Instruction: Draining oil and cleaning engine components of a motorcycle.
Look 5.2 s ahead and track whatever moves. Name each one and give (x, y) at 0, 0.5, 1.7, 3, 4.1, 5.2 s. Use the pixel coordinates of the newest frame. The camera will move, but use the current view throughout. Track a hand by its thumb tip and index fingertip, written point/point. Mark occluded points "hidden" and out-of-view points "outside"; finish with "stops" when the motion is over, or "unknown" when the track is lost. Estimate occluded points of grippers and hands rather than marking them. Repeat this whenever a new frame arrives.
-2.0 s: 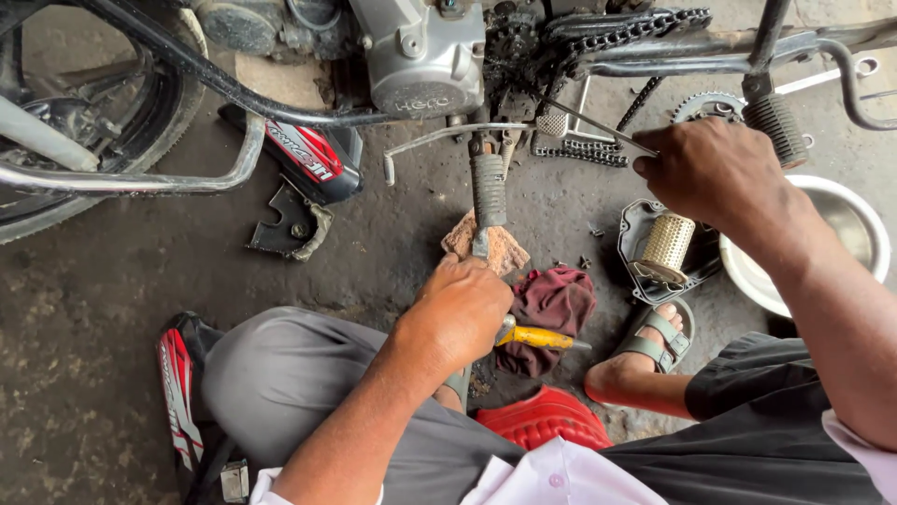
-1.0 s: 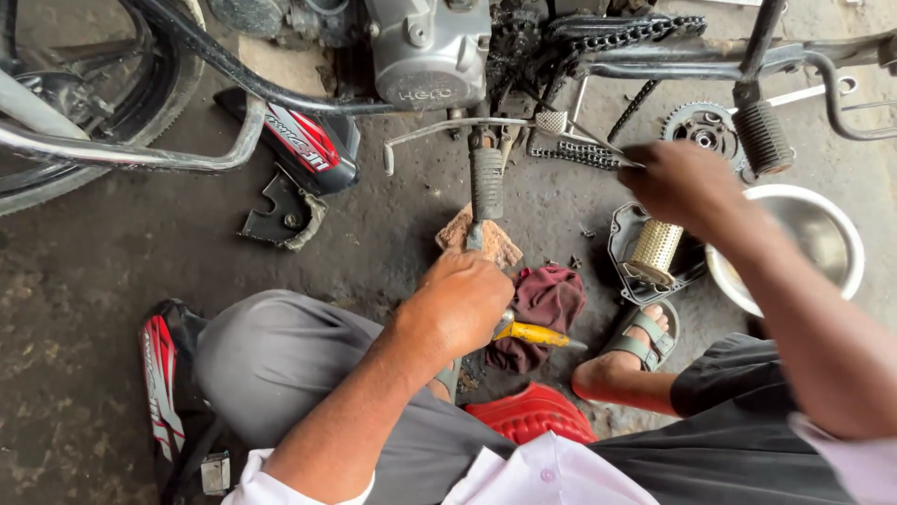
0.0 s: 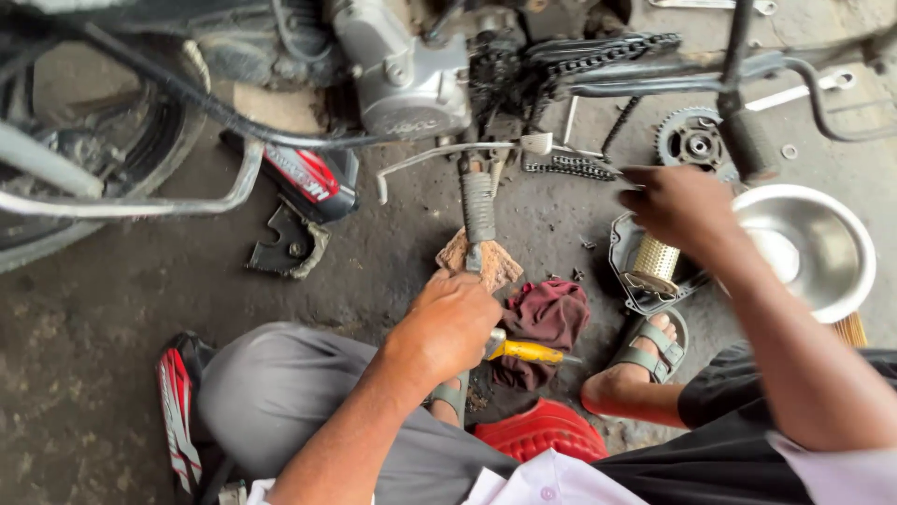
red-handled screwdriver: (621, 174) hidden (529, 291) stops
yellow-handled paintbrush: (499, 346) (509, 336) (499, 336) (483, 341) (588, 241) (549, 233)
round steel bowl: (796, 254) (796, 254) (791, 241) (546, 217) (537, 212) (537, 212)
left hand: (475, 333)/(479, 329) (489, 335)/(491, 320) (479, 341)/(479, 324) (465, 346)/(463, 335) (536, 272)/(533, 232) (489, 332)/(487, 290)
right hand: (621, 200)/(622, 179) (662, 257)/(670, 251) (749, 288)/(751, 294) (552, 266)/(552, 267) (605, 226)/(584, 233) (534, 234)/(543, 228)

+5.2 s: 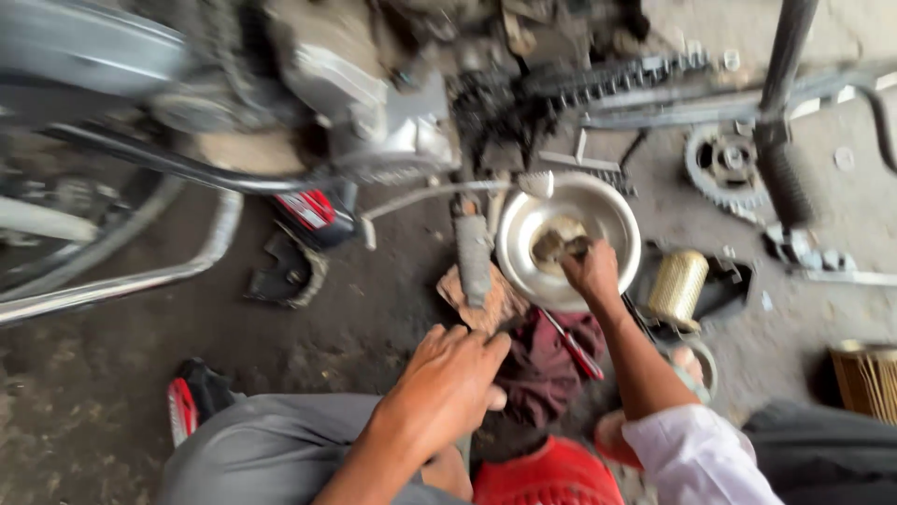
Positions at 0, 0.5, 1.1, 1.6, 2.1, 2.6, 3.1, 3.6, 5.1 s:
yellow-handled paintbrush: (577, 248) (622, 237) (491, 128) (490, 149) (475, 152) (490, 137) (459, 150) (479, 118) (612, 235)
left hand: (499, 391)/(498, 340) (489, 236)/(457, 227) (459, 202)/(451, 216) (462, 202)/(449, 215) (462, 208)/(451, 223) (458, 204)/(450, 220) (460, 209)/(443, 218) (459, 199)/(445, 213) (462, 218)/(453, 231)
right hand: (560, 250)/(570, 242) (620, 244)/(621, 246) (491, 139)/(499, 134) (488, 165)/(497, 149) (478, 174)/(480, 156) (481, 162)/(474, 140) (465, 163)/(462, 142) (470, 160)/(473, 142) (630, 239)/(625, 228)

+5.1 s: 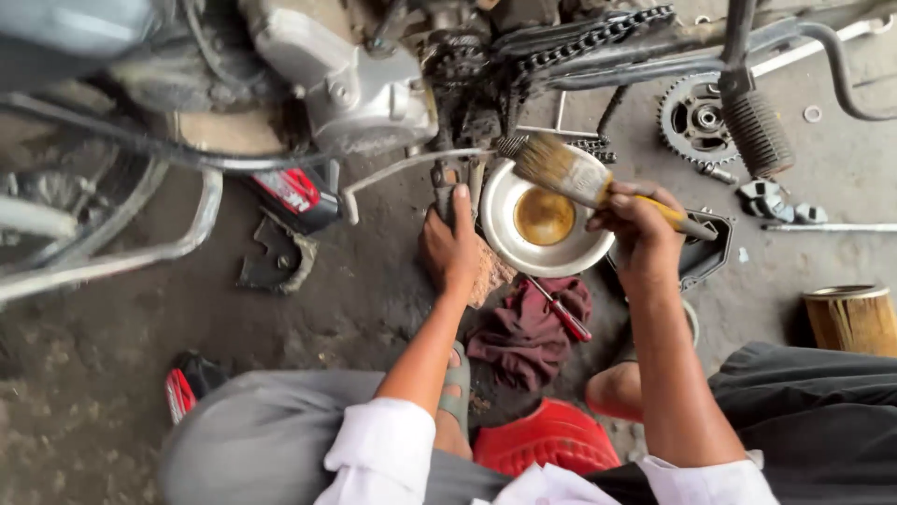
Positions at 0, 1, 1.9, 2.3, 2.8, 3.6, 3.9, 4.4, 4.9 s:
yellow-handled paintbrush: (605, 194) (607, 205) (521, 51) (518, 65) (484, 86) (515, 32) (523, 50) (459, 71) (457, 123)
left hand: (461, 187)/(449, 203) (466, 203)/(440, 216) (473, 345)/(469, 305) (473, 352)/(473, 317) (465, 347)/(473, 324) (478, 362)/(475, 324) (472, 349)/(472, 320) (480, 355)/(474, 320) (478, 348)/(473, 309)
right hand: (623, 196)/(617, 186) (608, 195)/(606, 181) (516, 49)/(527, 42) (523, 50)/(532, 50) (483, 76)/(496, 74) outside/(544, 3) (524, 46)/(531, 27) (449, 90)/(454, 54) (460, 131)/(423, 88)

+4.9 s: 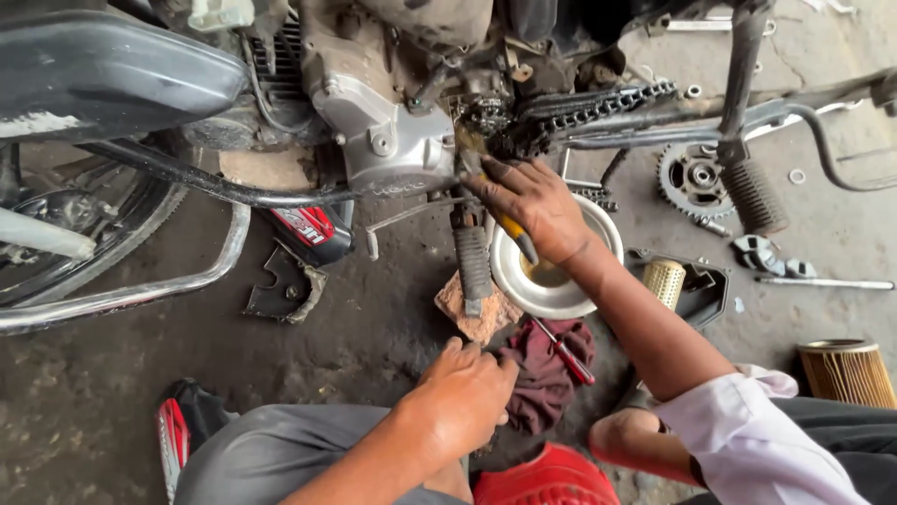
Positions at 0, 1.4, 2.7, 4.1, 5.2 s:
yellow-handled paintbrush: (493, 201) (504, 187) (575, 270) (579, 153) (491, 172)
left hand: (502, 416)/(498, 376) (503, 423)/(500, 382) (505, 418)/(504, 385) (515, 422)/(512, 387) (513, 419)/(511, 384)
right hand: (495, 207)/(465, 169) (514, 193)/(480, 178) (570, 268)/(574, 258) (559, 137)/(564, 136) (485, 180)/(478, 152)

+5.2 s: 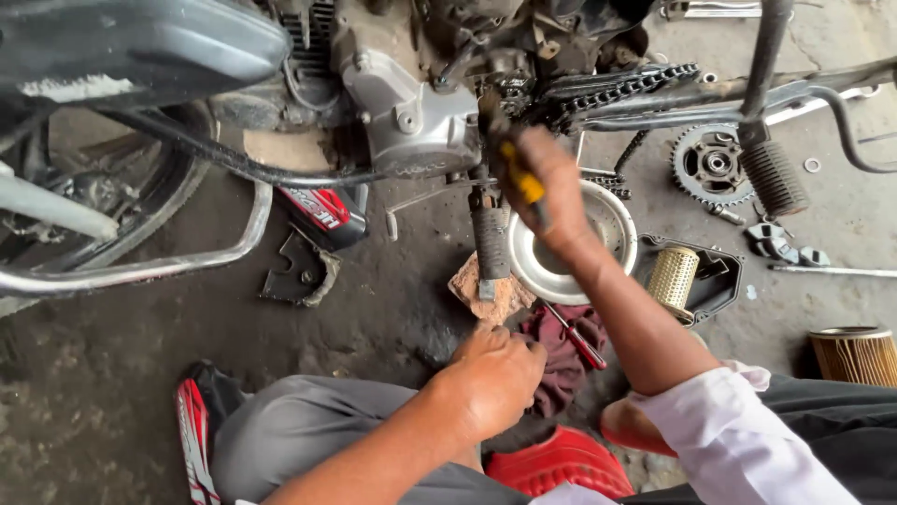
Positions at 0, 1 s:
right hand: (504, 166)/(498, 138) (510, 141)/(515, 129)

